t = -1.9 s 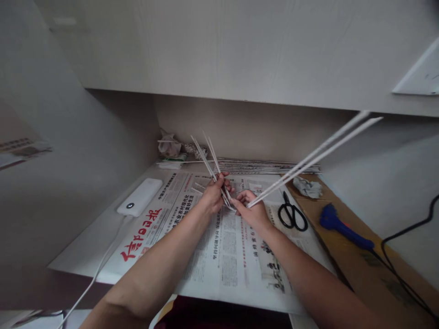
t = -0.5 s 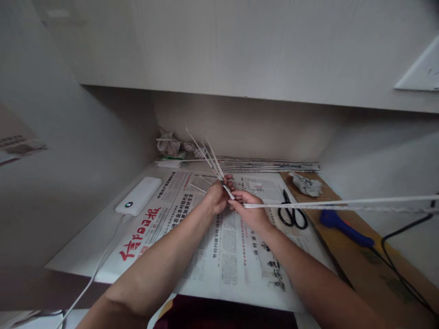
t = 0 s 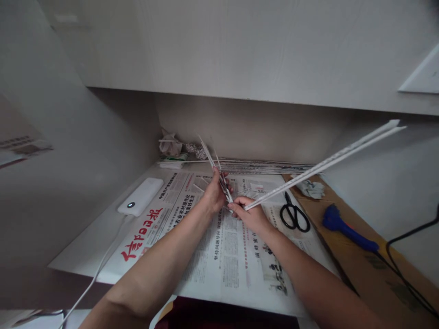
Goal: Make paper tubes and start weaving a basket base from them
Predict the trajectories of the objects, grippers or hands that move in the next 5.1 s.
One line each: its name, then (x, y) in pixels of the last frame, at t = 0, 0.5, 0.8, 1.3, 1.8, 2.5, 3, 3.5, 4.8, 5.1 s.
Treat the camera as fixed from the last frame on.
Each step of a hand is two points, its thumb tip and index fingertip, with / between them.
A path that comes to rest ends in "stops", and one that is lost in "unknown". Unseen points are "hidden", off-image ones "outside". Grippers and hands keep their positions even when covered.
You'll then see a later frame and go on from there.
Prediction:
pair of long paper tubes: (312, 172) (320, 188) (318, 218) (289, 241) (281, 163) (297, 183) (280, 161) (271, 162) (287, 169) (279, 166)
left hand: (215, 167)/(228, 175) (226, 172)/(228, 176) (231, 175)/(228, 177) (229, 176)/(224, 177) (233, 174)/(227, 177) (223, 168)/(228, 173) (227, 169)/(231, 175) stops
right hand: (230, 204)/(232, 210) (227, 209)/(229, 207) (228, 208)/(230, 210) (229, 209)/(227, 209) (227, 207)/(233, 214) (226, 212)/(227, 214) (227, 206)/(230, 211) (227, 206)/(230, 211) (227, 206)/(231, 201) (227, 205)/(230, 208)

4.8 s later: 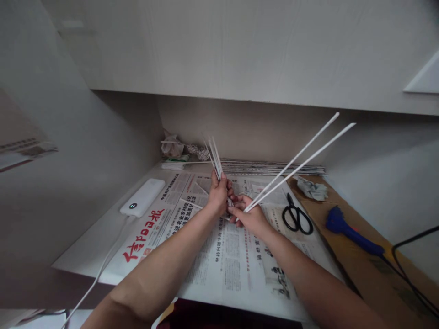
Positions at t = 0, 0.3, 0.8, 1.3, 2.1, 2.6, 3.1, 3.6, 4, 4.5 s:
pair of long paper tubes: (289, 170) (281, 167) (273, 165) (286, 169) (284, 166) (280, 163) (282, 162) (280, 163) (298, 167) (324, 233)
left hand: (227, 172)/(224, 173) (229, 172)/(227, 170) (226, 170)/(228, 169) (216, 167)/(222, 171) (216, 167)/(223, 170) (220, 167)/(223, 169) (220, 168)/(226, 171) (218, 169)/(226, 178) (221, 168)/(226, 179) (236, 179)/(234, 184)
right hand: (228, 208)/(233, 203) (229, 207)/(232, 209) (228, 208)/(234, 210) (226, 211)/(227, 207) (227, 210)/(229, 210) (227, 209)/(231, 210) (229, 207)/(230, 211) (229, 209)/(230, 213) (235, 200)/(232, 204) (272, 190)/(253, 186)

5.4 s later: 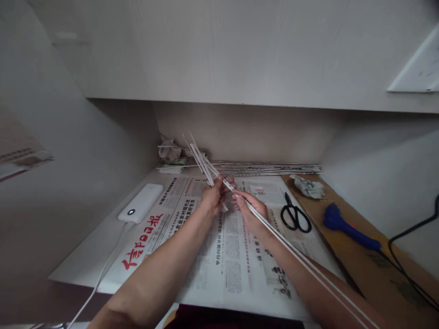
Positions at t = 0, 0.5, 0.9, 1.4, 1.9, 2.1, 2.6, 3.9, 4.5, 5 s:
bundle of rolled newspaper tubes: (208, 175) (210, 178) (209, 178) (214, 180) (220, 181) (220, 181) (224, 181) (227, 176) stops
pair of long paper tubes: (281, 239) (266, 245) (268, 242) (270, 248) (293, 222) (231, 157) (224, 167) stops
left hand: (223, 176)/(227, 175) (225, 179)/(228, 178) (223, 177)/(226, 176) (227, 183)/(231, 183) (234, 189)/(235, 191) (234, 189)/(237, 189) (236, 189)/(237, 189) (237, 182)/(240, 183) (238, 183)/(240, 183) (236, 180)/(237, 180)
right hand: (238, 198)/(234, 190) (231, 207)/(228, 193) (233, 206)/(229, 193) (234, 206)/(228, 197) (234, 205)/(229, 201) (233, 204)/(232, 208) (231, 210)/(238, 221) (232, 207)/(238, 217) (232, 205)/(235, 216) (231, 208)/(230, 211)

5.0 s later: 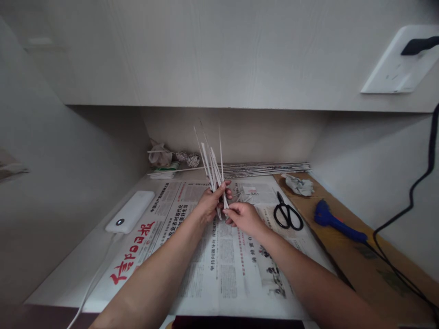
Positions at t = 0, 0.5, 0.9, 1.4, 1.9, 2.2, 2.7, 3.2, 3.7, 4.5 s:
right hand: (224, 211)/(223, 214) (224, 210)/(227, 207) (223, 211)/(226, 216) (225, 204)/(226, 206) (224, 208)/(229, 209) stops

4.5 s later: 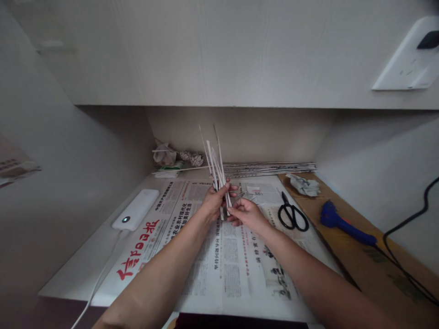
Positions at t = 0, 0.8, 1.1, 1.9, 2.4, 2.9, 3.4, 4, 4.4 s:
left hand: (231, 183)/(230, 181) (230, 184)/(229, 179) (230, 183)/(230, 179) (226, 182)/(226, 178) (229, 182)/(227, 179) (227, 181)/(225, 180) (224, 180)/(224, 183) (222, 178)/(220, 182) (222, 177)/(224, 187)

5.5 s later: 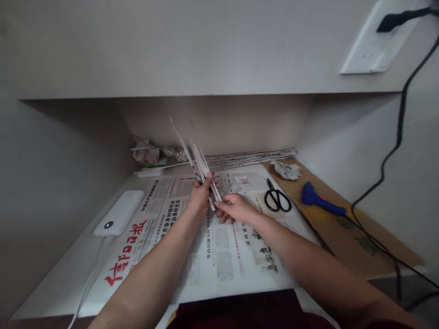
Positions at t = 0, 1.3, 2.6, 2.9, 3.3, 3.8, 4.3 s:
bundle of rolled newspaper tubes: (202, 170) (201, 171) (219, 171) (216, 169) (222, 173) (223, 172) (224, 170)
pair of long paper tubes: (204, 166) (203, 168) (221, 166) (218, 166) (224, 170) (224, 169) (225, 167)
single long paper tube: hidden hidden (301, 187) (298, 285) (290, 291) (280, 278) (280, 278)
left hand: (214, 173)/(213, 174) (212, 173)/(210, 177) (231, 189)/(225, 189) (230, 187)/(224, 188) (232, 195)/(227, 194) stops
right hand: (214, 203)/(218, 208) (248, 183)/(247, 185) (235, 218)/(233, 216) (237, 230)/(231, 226) (239, 234)/(231, 227) (322, 215)/(314, 200) (329, 208)/(325, 195)

